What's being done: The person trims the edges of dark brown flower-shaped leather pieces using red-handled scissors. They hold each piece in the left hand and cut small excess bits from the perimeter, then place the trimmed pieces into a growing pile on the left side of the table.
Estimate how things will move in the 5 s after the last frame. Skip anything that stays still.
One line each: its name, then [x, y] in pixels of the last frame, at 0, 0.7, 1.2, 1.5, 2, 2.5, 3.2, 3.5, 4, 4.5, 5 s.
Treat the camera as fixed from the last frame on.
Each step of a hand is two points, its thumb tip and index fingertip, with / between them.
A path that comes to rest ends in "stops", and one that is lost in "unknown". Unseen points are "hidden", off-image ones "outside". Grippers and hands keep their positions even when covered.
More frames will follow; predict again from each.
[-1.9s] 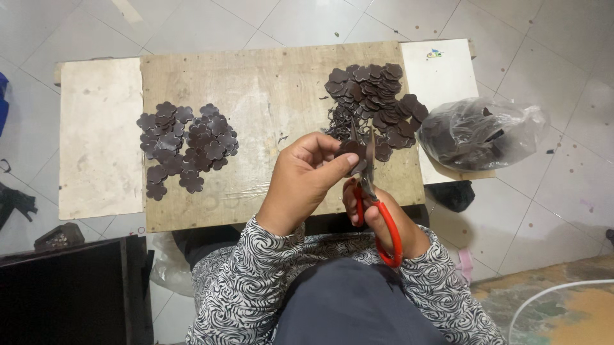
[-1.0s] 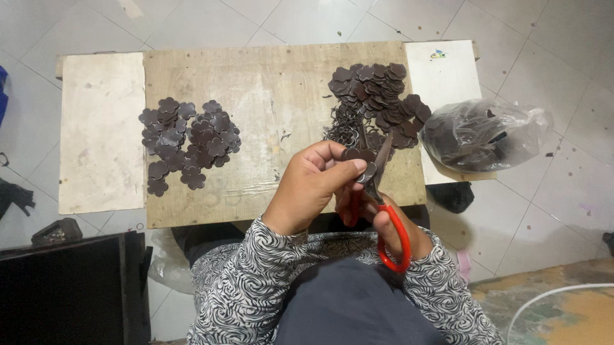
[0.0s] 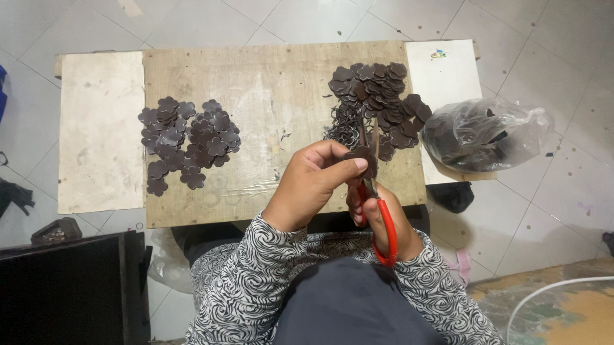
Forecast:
red-handled scissors: [373, 194] [370, 192] [369, 187] [364, 195] [363, 197] [364, 195] [362, 201] stops
dark brown leather flower piece: [360, 162] [351, 161] [343, 156] [337, 153] [333, 160] [333, 159] [336, 156] [337, 158] [335, 163] stops
left hand: [358, 162]/[356, 165] [349, 156]/[350, 162] [343, 152]/[345, 154] [338, 151]/[342, 154] [338, 157]/[337, 162] [336, 155]/[338, 158] [336, 160]/[334, 162] [335, 162]/[338, 166] [334, 168]/[335, 174] [334, 165]/[333, 171] [334, 161]/[336, 168]
right hand: [373, 200]/[355, 206] [368, 198]/[356, 206] [367, 192]/[358, 210] [365, 206]/[345, 209] [363, 204]/[346, 210] [361, 204]/[355, 217] [362, 215]/[344, 214] [362, 214]/[344, 213] [362, 220]/[345, 217] [357, 220]/[347, 216] [359, 212]/[351, 220]

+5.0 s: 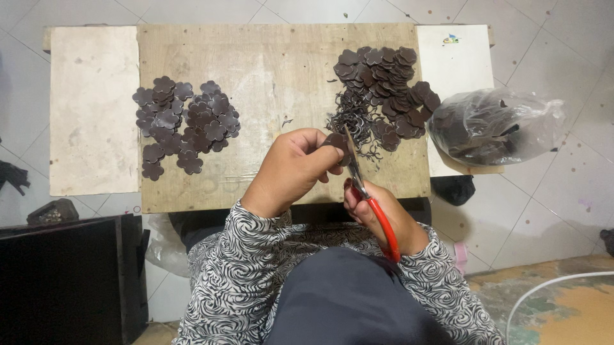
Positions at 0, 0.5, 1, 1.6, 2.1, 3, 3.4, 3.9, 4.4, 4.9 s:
dark brown leather flower piece: [336, 149] [335, 150] [334, 149] [333, 153] [334, 152] [342, 156] [339, 156] [342, 156] stops
left hand: [338, 150]/[340, 157] [344, 159]/[345, 167] [340, 155]/[347, 162] [338, 159]/[342, 167] [340, 159]/[344, 165] [345, 160]/[345, 162] [344, 157]/[346, 157] [347, 159]/[348, 157] [351, 167]/[350, 168] [350, 160]/[349, 164]
right hand: [361, 204]/[353, 211] [363, 209]/[347, 208] [364, 205]/[351, 208] [357, 213]/[349, 210] [361, 205]/[352, 209] [366, 211]/[342, 205] [366, 210]/[348, 206] [369, 214]/[340, 206] [373, 216]/[339, 193] [374, 219]/[339, 194]

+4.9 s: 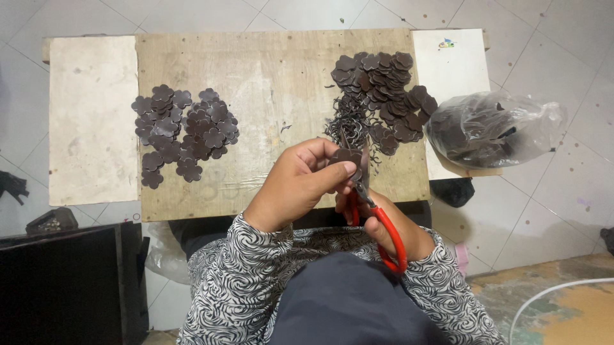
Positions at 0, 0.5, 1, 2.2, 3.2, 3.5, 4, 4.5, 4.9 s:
dark brown leather flower piece: [345, 164] [346, 160] [349, 166] [346, 166] [343, 161] [341, 160] [335, 151] [332, 156] [333, 157]
left hand: [349, 165]/[348, 169] [345, 162]/[345, 158] [351, 166]/[350, 165] [348, 162]/[350, 162] [341, 156]/[342, 155] [340, 156]/[339, 155] [335, 150]/[339, 151] [335, 156]/[335, 159] [336, 157]/[336, 161]
right hand: [374, 223]/[338, 199] [375, 222]/[337, 197] [375, 218]/[340, 196] [372, 214]/[341, 207] [361, 201]/[351, 211] [362, 200]/[350, 211] [363, 203]/[347, 212] stops

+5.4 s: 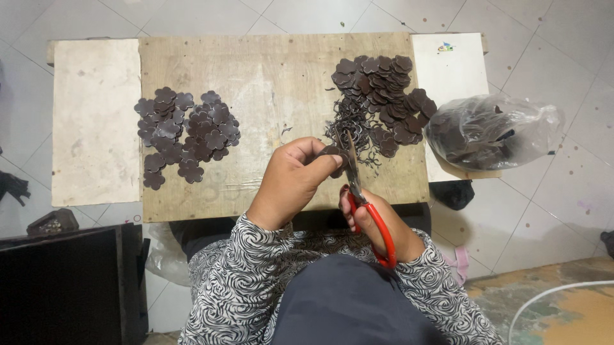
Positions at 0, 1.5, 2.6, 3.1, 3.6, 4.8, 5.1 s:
dark brown leather flower piece: [332, 159] [330, 152] [344, 151] stops
left hand: [336, 158]/[335, 165] [334, 151]/[337, 154] [347, 154]/[349, 158] [343, 153]/[345, 157] [347, 152]/[350, 152] [341, 156]/[341, 165] [339, 153]/[340, 158]

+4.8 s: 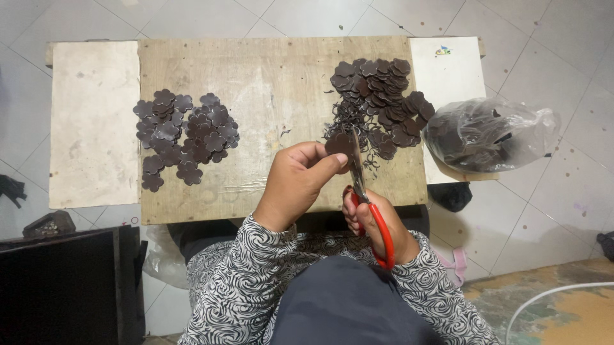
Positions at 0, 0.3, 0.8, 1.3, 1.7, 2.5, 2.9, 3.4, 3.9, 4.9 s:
dark brown leather flower piece: [340, 151] [340, 150] [341, 154] [341, 153] [343, 157] [342, 163] [344, 161] [342, 164] [345, 166] [349, 166]
left hand: [340, 158]/[340, 167] [338, 156]/[339, 160] [340, 164]/[338, 169] [339, 162]/[338, 167] [340, 165]/[338, 170] [343, 164]/[345, 163] [345, 165]/[345, 168] [343, 167]/[345, 167] [346, 168]/[347, 169] [349, 169]/[350, 169]
right hand: [362, 204]/[354, 216] [361, 204]/[353, 216] [361, 215]/[347, 217] [361, 212]/[351, 219] [359, 213]/[347, 219] [365, 216]/[344, 216] [369, 214]/[343, 214] [366, 213]/[347, 214] [370, 219]/[339, 209] [361, 203]/[350, 213]

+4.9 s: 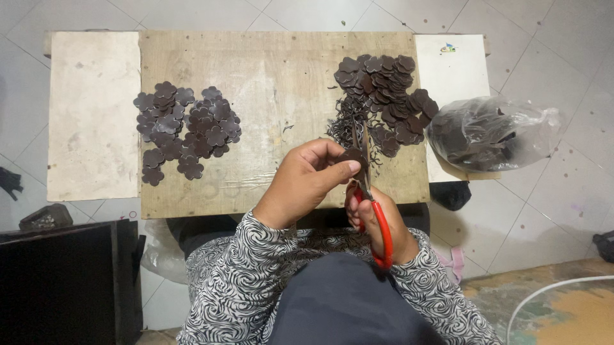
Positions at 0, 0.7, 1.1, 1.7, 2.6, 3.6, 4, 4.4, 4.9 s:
dark brown leather flower piece: [352, 163] [346, 159] [340, 154] [339, 152] [339, 153] [345, 150] [347, 151] [344, 149] [340, 145]
left hand: [353, 165]/[353, 165] [346, 159]/[346, 160] [341, 157]/[343, 150] [342, 151]/[343, 156] [341, 152]/[342, 158] [344, 156]/[349, 159] [346, 157]/[352, 162] [342, 153]/[347, 161] [337, 150]/[341, 158]

